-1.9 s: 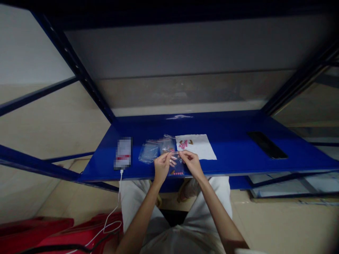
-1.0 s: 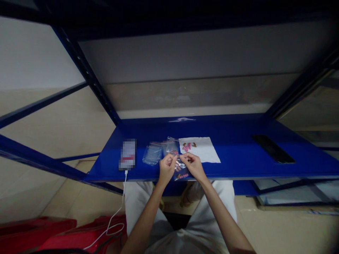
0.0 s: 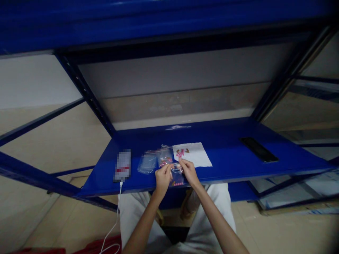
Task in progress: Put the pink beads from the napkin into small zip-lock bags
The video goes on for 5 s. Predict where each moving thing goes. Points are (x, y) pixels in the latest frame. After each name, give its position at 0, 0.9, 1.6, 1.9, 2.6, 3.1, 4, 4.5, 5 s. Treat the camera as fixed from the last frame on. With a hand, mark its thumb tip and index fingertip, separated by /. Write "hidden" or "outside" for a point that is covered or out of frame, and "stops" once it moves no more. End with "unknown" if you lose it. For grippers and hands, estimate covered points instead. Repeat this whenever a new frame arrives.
small zip-lock bag with pink beads: (177, 175) (178, 174) (165, 163) (165, 154) (165, 158) stops
small clear zip-lock bag: (147, 163) (147, 163) (147, 163) (147, 163) (147, 163) (147, 163) (154, 161) (142, 156) (143, 164)
left hand: (172, 164)/(175, 167) (179, 163)/(177, 167) (162, 159)/(165, 165) (162, 145)/(162, 149) (159, 150)/(157, 145) (151, 165)/(147, 160) (146, 163)/(138, 156) (138, 159)/(133, 158) (139, 166)/(140, 165)
right hand: (179, 159)/(181, 169) (179, 160)/(178, 165) (183, 157)/(176, 163) (181, 157)/(175, 163) stops

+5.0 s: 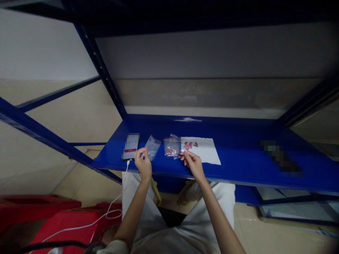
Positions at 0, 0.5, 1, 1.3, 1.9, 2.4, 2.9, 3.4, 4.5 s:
small clear zip-lock bag: (150, 149) (162, 153) (171, 153) (171, 152) (170, 160) (175, 164) (175, 166) (175, 167) (173, 168)
left hand: (146, 150)/(147, 150) (152, 155)/(152, 152) (156, 160)/(158, 152) (151, 159)/(155, 154) (176, 162)/(173, 169) (178, 158)/(177, 166) (179, 160)/(178, 167) (178, 162)/(177, 166) (170, 170)/(171, 176)
right hand: (185, 152)/(180, 155) (183, 155)/(179, 152) (183, 155)/(180, 155) (182, 156)/(180, 155) (179, 160)/(178, 162) (177, 163)/(177, 167) (177, 164)/(178, 168) (177, 162)/(176, 164) (180, 172)/(179, 176)

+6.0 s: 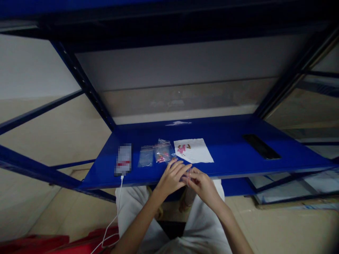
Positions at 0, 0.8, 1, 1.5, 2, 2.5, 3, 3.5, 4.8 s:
small clear zip-lock bag: (185, 172) (175, 158) (175, 159) (175, 160) (176, 161) (174, 159) (172, 159) (173, 160) (166, 153)
left hand: (189, 180)/(192, 165) (181, 160)/(177, 148) (180, 160)/(176, 148) (177, 159)/(177, 149) (175, 160)/(178, 150) (175, 157)/(176, 149) (175, 156)/(175, 150) (173, 156)/(176, 150) (163, 150)/(164, 151)
right hand: (185, 178)/(181, 177) (187, 151)/(187, 149) (186, 150)/(186, 150) (179, 157)/(177, 156) (176, 157)/(173, 159) (187, 149)/(185, 147) (185, 148)/(185, 148) (176, 156)/(174, 155) (189, 153)/(187, 154)

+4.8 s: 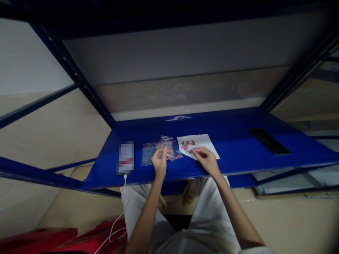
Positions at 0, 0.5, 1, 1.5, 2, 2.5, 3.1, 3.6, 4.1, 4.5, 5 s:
small clear zip-lock bag: (171, 151) (170, 151) (175, 154) (178, 157) (178, 156) (171, 152) (171, 152) (171, 153) (172, 153) (173, 155) (176, 156)
left hand: (167, 149)/(167, 149) (168, 151)/(169, 150) (175, 155)/(175, 158) (176, 157)/(178, 156) (177, 158)/(181, 153) (163, 151)/(164, 150) (163, 150)/(164, 150) (163, 150)/(165, 149) (172, 155)/(171, 158) (175, 157)/(176, 159) (175, 158)/(178, 156)
right hand: (194, 151)/(192, 152) (190, 145)/(190, 144) (187, 148)/(185, 148) (183, 157)/(182, 156) (180, 157)/(177, 158) (194, 148)/(191, 148) (193, 153)/(191, 153) (193, 153)/(190, 152) (188, 148)/(187, 148) (187, 149)/(187, 149) (182, 154)/(181, 154)

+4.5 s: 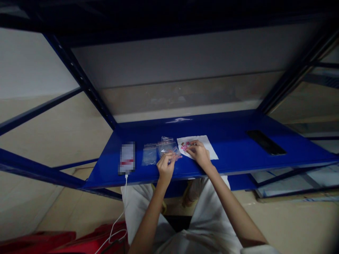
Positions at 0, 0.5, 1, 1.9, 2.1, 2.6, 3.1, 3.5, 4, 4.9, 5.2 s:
small clear zip-lock bag: (173, 155) (176, 156) (177, 157) (172, 157) (173, 158) (178, 163) (182, 170) (180, 174) (180, 174) (174, 162) (175, 162)
left hand: (175, 157)/(176, 159) (175, 158)/(178, 156) (176, 158)/(179, 151) (171, 154)/(172, 158) (170, 154)/(172, 155) (179, 155)/(179, 161) (185, 164)/(185, 168) (186, 168)/(187, 171) (187, 167)/(189, 170) (172, 153)/(175, 155) (173, 153)/(175, 153)
right hand: (187, 149)/(187, 150) (181, 154)/(180, 154) (178, 157)/(176, 161) (188, 148)/(188, 147) (188, 148)/(188, 147) (188, 150)/(187, 149) (187, 158)/(185, 158) (188, 168)/(186, 166) (181, 171)/(180, 176) (191, 148)/(189, 147) (192, 149)/(191, 148)

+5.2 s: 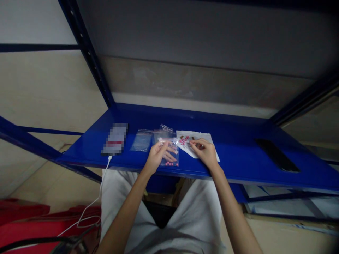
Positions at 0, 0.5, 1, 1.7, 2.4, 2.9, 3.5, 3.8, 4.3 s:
small clear zip-lock bag: (169, 153) (170, 151) (169, 151) (167, 152) (168, 152) (170, 159) (173, 162) (172, 164) (170, 164)
left hand: (169, 142)/(171, 143) (168, 143)/(167, 139) (169, 143)/(172, 140) (168, 142)/(171, 140) (170, 143)/(172, 142) (178, 152)/(176, 153) (180, 156)/(180, 157) (179, 157)/(178, 157) (179, 157)/(177, 149)
right hand: (192, 144)/(190, 143) (191, 146)/(190, 146) (198, 141)/(198, 139) (195, 143)/(195, 143) (195, 143)/(195, 143) (191, 142)/(189, 143) (179, 150)/(177, 149) (171, 154)/(169, 154) unknown

